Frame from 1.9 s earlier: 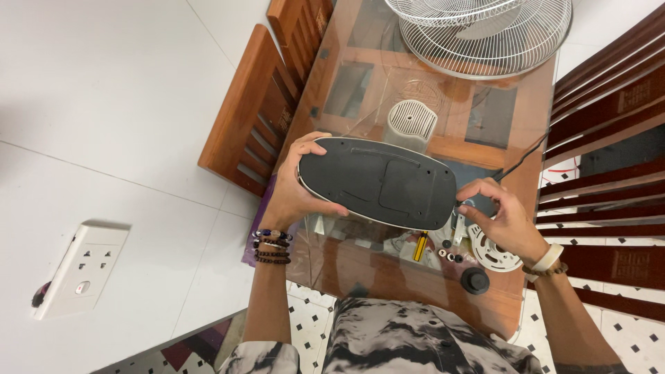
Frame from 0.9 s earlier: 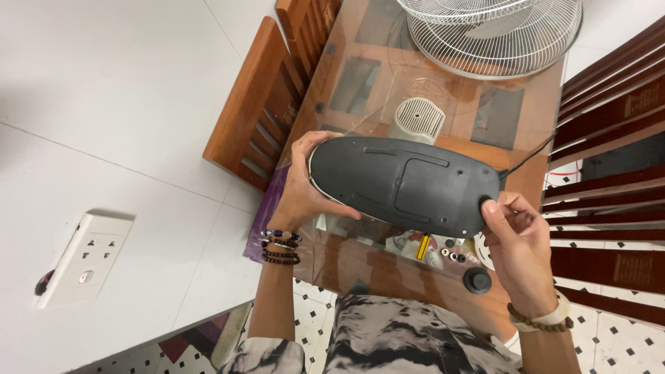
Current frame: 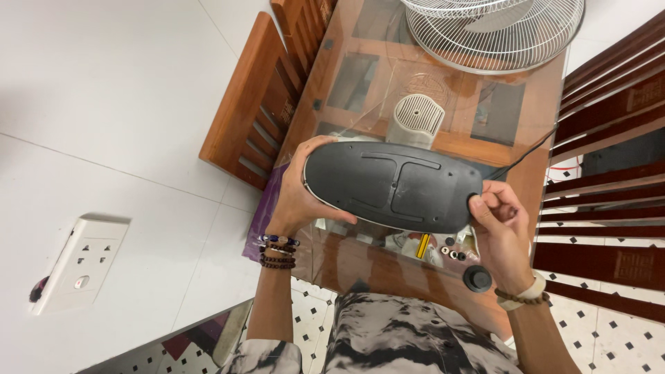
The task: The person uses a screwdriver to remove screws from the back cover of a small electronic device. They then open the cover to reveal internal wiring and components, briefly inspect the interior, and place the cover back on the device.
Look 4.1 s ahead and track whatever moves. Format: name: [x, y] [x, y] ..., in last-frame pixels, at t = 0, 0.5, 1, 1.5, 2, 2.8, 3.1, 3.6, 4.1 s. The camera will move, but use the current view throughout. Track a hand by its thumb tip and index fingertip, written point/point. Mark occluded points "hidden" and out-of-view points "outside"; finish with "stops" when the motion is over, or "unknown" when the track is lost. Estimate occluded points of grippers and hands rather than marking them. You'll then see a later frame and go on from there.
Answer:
black oval back cover: [394, 187] [387, 192] [558, 287] [457, 250] [506, 252] [397, 177] [390, 179] [386, 177] [385, 176]
left hand: [357, 223]/[332, 140] [357, 219]/[310, 125] [360, 219]/[332, 137] [362, 219]/[336, 138] [366, 214]/[337, 132] [359, 220]/[331, 134] [358, 217]/[330, 136] [355, 216]/[332, 135] [332, 167]/[327, 133]
right hand: [476, 197]/[475, 187] [466, 194]/[461, 194] [579, 228]/[566, 221] [514, 235]/[511, 232] [570, 224]/[556, 219] [486, 179]/[480, 174] [473, 184]/[472, 180] [462, 184]/[469, 186] [468, 182]/[471, 179]

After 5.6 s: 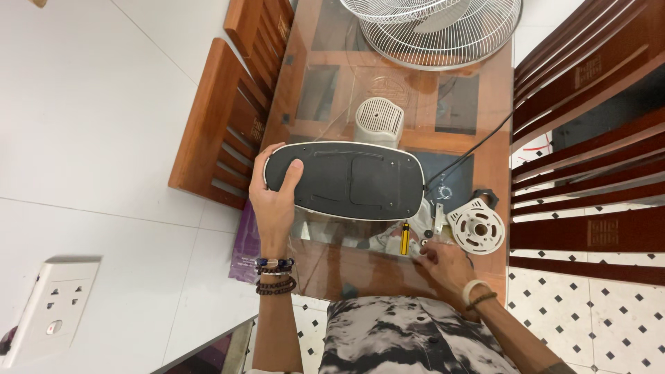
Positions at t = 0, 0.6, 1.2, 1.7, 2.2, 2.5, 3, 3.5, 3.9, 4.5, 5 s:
metal mounting bracket: [439, 217] [439, 217] [436, 216] [444, 209] [432, 205] [405, 181] [392, 184] [388, 182] [390, 183] [392, 188] [392, 189]
left hand: [297, 162]/[285, 146] [298, 164]/[285, 147] [297, 164]/[284, 148] [294, 162]/[281, 145] [301, 168]/[297, 148] [303, 174]/[323, 155] [327, 181]/[352, 154] [386, 196]/[376, 173] [387, 182]/[366, 192] [385, 185]/[369, 193] [388, 184]/[372, 191]
right hand: [418, 259]/[424, 255] [416, 254]/[421, 252] [438, 230]/[433, 219] [445, 205]/[443, 204] [448, 213]/[449, 204] [421, 180]/[416, 182] [403, 175]/[408, 183] [400, 175]/[406, 184] [398, 179]/[405, 188] [410, 176]/[410, 174] [402, 170]/[402, 162]

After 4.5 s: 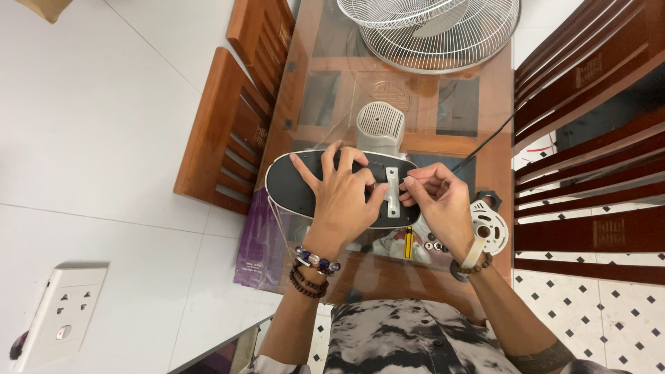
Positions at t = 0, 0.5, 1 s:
right hand: [409, 180]/[409, 178] [401, 175]/[401, 166] [399, 172]/[398, 164]

